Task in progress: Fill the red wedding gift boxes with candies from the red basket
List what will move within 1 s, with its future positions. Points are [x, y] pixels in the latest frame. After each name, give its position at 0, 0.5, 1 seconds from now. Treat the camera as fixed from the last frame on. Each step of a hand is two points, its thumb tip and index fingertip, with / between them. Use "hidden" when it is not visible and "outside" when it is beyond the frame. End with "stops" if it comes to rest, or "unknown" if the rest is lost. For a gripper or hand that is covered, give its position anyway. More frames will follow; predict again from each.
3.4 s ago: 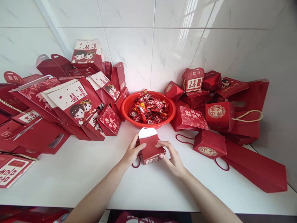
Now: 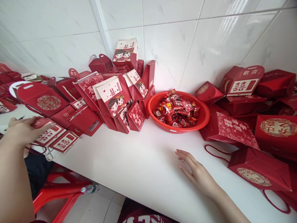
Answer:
right hand: [182, 166]/[176, 155] [184, 166]/[177, 155] [263, 151]/[255, 141]

